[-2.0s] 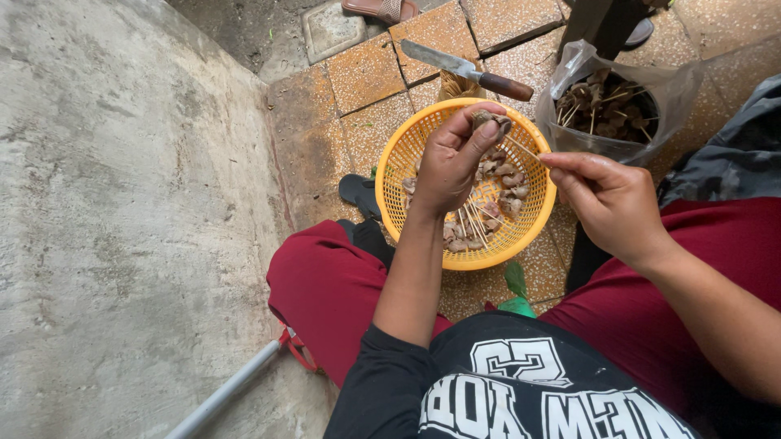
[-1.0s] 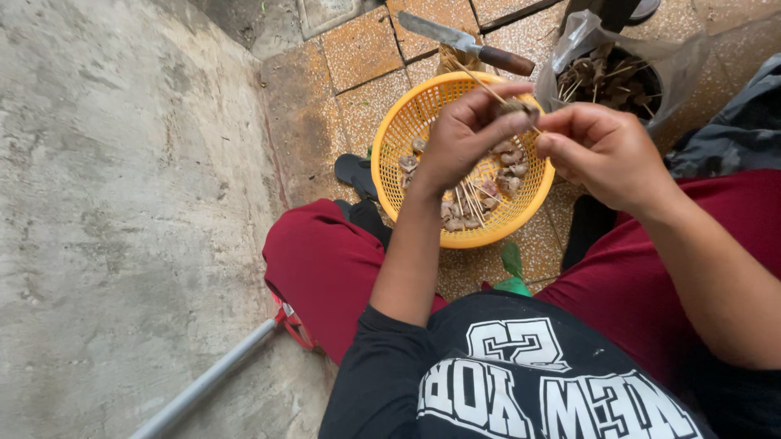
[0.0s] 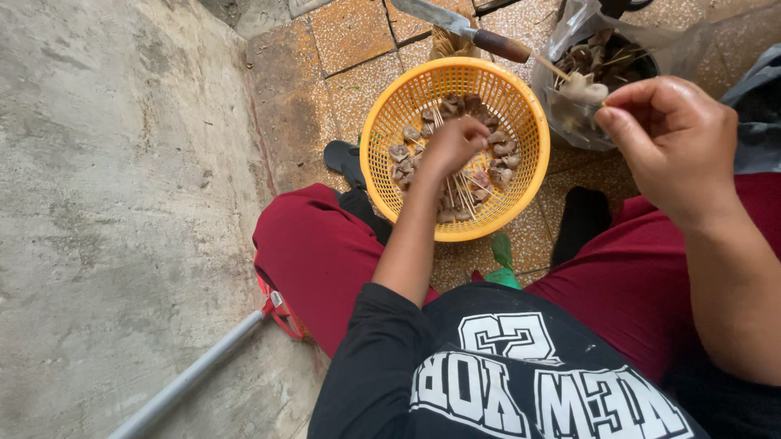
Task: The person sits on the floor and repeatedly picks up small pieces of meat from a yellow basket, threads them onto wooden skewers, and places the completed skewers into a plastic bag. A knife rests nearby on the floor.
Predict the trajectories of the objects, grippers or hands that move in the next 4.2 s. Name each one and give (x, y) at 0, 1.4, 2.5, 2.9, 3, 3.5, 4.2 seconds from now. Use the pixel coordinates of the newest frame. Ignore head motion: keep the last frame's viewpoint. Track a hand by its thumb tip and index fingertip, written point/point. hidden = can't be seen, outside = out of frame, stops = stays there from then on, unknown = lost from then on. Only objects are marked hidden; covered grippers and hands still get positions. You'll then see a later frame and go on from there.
wooden skewer: (566, 77) (508, 104) (505, 106) (508, 101) (509, 102) (504, 103) (506, 95)
piece of meat: (583, 93) (539, 115) (528, 121) stops
piece of meat: hidden (440, 72) (471, 73) (474, 72) (476, 73) (501, 94) (513, 102)
left hand: (491, 142)/(491, 131) (427, 80)/(435, 64) (459, 82)/(465, 66) (464, 80)/(463, 60) (467, 81)/(466, 63) (497, 101)/(497, 92) (498, 87)/(510, 86)
right hand: (605, 107)/(615, 103) (562, 133)/(570, 120) (548, 141)/(551, 132) (552, 139)/(555, 131) (554, 139)/(556, 131) (550, 140)/(550, 133) (552, 135)/(555, 126)

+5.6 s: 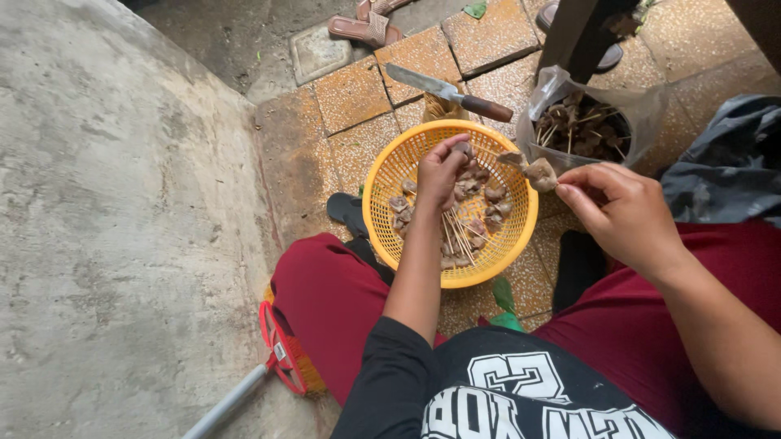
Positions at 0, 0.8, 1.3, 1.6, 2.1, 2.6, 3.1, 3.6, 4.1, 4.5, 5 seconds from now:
wooden skewer: (514, 162) (501, 158) (504, 158) (501, 162) (498, 167) (488, 158) (489, 165) (480, 164) stops
piece of meat: (541, 174) (528, 171) (531, 172) (529, 179) (526, 186) (514, 172) (518, 181) (505, 177) (496, 187) (501, 182) (504, 180)
piece of meat: (512, 160) (502, 156) (504, 155) (502, 162) (497, 167) (484, 156) (489, 162) (476, 160) stops
piece of meat: (463, 149) (455, 131) (454, 127) (458, 131) (460, 133) (447, 131) (452, 130) (445, 131) stops
left hand: (465, 154)/(465, 135) (449, 135)/(443, 110) (456, 136)/(447, 110) (458, 140)/(450, 117) (463, 147)/(453, 121) (446, 138)/(435, 117) (449, 142)/(440, 120) (442, 139)/(433, 117) (438, 137)/(426, 110) (436, 139)/(425, 111) (441, 140)/(431, 115)
right hand: (564, 187)/(566, 180) (549, 184)/(551, 175) (550, 187)/(553, 177) (548, 193)/(551, 183) (548, 199)/(537, 200) (535, 191)/(539, 180) (541, 196)/(530, 195) (525, 198)/(525, 195) (519, 202)/(512, 192) (532, 198)/(517, 206) (533, 196)/(518, 206)

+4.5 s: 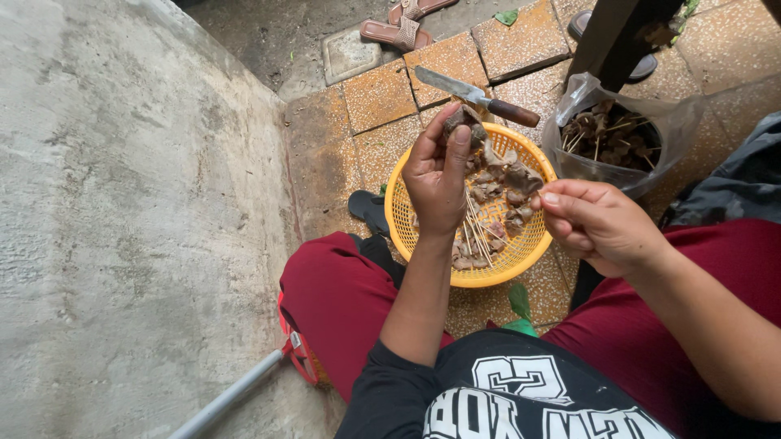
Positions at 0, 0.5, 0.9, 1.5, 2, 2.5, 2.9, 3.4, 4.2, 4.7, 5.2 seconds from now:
wooden skewer: (503, 165) (502, 166) (496, 155) (499, 167) (500, 154) (670, 91) hidden hidden hidden hidden hidden
piece of meat: (525, 180) (528, 179) (518, 165) (522, 184) (515, 164) (680, 91) hidden hidden hidden hidden hidden
piece of meat: (498, 156) (500, 157) (491, 150) (496, 163) (489, 148) (659, 86) hidden hidden hidden hidden hidden
piece of meat: (466, 124) (471, 125) (455, 123) (467, 131) (461, 121) (640, 77) hidden hidden hidden hidden hidden
left hand: (464, 134)/(454, 107) (469, 135)/(460, 110) (459, 135)/(441, 112) (464, 145)/(454, 119) (470, 132)/(449, 105) (474, 122)/(443, 92) (471, 130)/(444, 100) (466, 134)/(437, 106) (438, 192)/(438, 179) (433, 194)/(429, 183) (422, 202)/(420, 182)
right hand: (555, 198)/(539, 205) (556, 196)/(541, 205) (538, 188)/(547, 171) (545, 202)/(533, 205) (556, 192)/(552, 178) (725, 118)/(714, 109) (675, 129)/(683, 129) (649, 145)/(652, 146) (486, 179)/(489, 179) (468, 206)/(473, 206) (487, 166)/(492, 171)

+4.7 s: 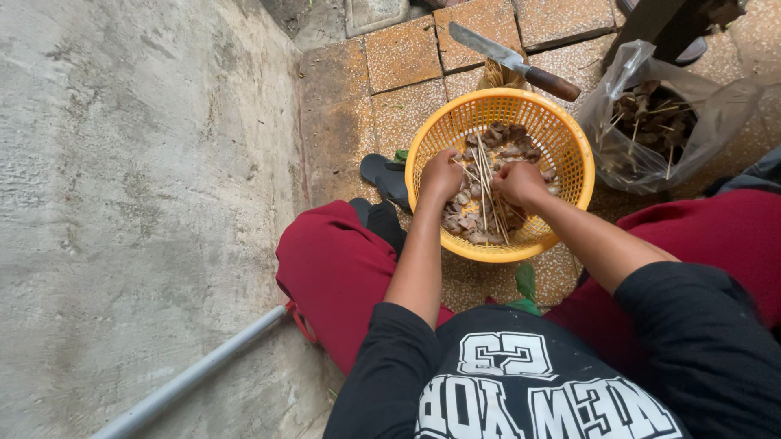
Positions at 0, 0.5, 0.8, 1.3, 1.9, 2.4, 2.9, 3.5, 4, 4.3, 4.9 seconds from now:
wooden skewer: hidden (516, 119) (549, 124) (586, 131) (537, 158) (530, 156) (524, 150) (525, 144) (527, 144) (531, 145) (535, 146)
piece of meat: hidden hidden hidden hidden (456, 132) (449, 136) (470, 120) (483, 112) (489, 106) (493, 105) (498, 109)
left hand: (458, 165)/(454, 153) (445, 171)/(445, 150) (445, 172)/(443, 148) (463, 161)/(460, 148) (450, 130)/(449, 112) (449, 135)/(448, 127) (470, 120)/(466, 108) (484, 113)/(479, 94) (489, 107)/(482, 89) (491, 108)/(487, 88) (496, 111)/(494, 92)
right hand: (493, 181)/(498, 182) (525, 138)/(529, 144) (596, 153)/(600, 136) (632, 170)/(625, 150) (581, 186)/(577, 169) (569, 186)/(564, 170) (564, 186)/(552, 164) (571, 182)/(558, 160) (562, 182)/(554, 165) (566, 183)/(558, 165) (571, 181)/(559, 164)

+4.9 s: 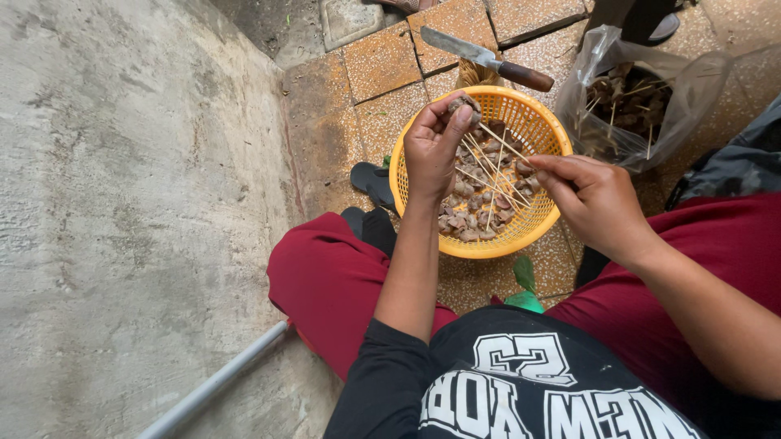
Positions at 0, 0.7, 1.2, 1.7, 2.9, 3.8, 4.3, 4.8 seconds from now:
wooden skewer: (504, 144) (504, 142) (504, 121) (498, 100) (499, 159) (502, 149) stops
piece of meat: (466, 111) (479, 117) (520, 132) (520, 118) (520, 165) (525, 156) stops
piece of meat: hidden hidden hidden hidden (458, 149) (466, 134) stops
left hand: (464, 114)/(461, 95) (478, 122)/(477, 104) (518, 139)/(520, 119) (503, 133)/(506, 109) (458, 155)/(462, 138) (463, 139)/(466, 128) (457, 125)/(462, 116) (454, 125)/(465, 106)
right hand: (542, 175)/(529, 159) (541, 175)/(529, 157) (544, 163)/(538, 149) (540, 142)/(541, 134) (549, 186)/(538, 172) (551, 176)/(540, 162) (538, 174)/(535, 161) (539, 168)/(538, 157)

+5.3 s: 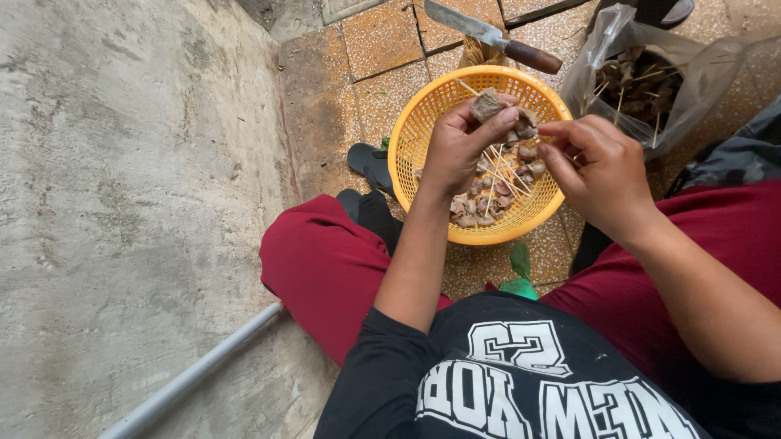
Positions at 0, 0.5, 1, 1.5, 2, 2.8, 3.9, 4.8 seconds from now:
wooden skewer: (503, 110) (502, 113) (496, 110) (503, 104) (529, 92) (500, 134) (499, 126) (499, 121)
piece of meat: (525, 123) (531, 130) (520, 124) (523, 113) (557, 111) (525, 141) stops
piece of meat: (488, 106) (492, 107) (484, 102) (490, 93) (519, 83) (491, 128) (487, 117) (491, 114)
piece of meat: hidden hidden hidden hidden hidden (443, 103) (451, 86) (459, 90)
left hand: (506, 117)/(511, 100) (514, 124)/(520, 110) (484, 107)/(494, 99) (461, 111)/(469, 95) (457, 172)/(465, 165) (438, 103)/(440, 89) (448, 92)/(443, 78) (450, 95)/(451, 83)
right hand: (543, 147)/(544, 131) (548, 145)/(544, 146) (543, 148)/(543, 132) (547, 130)/(554, 125) (574, 129)/(584, 118) (546, 158)/(547, 145) (542, 160)/(540, 147) (545, 162)/(538, 162)

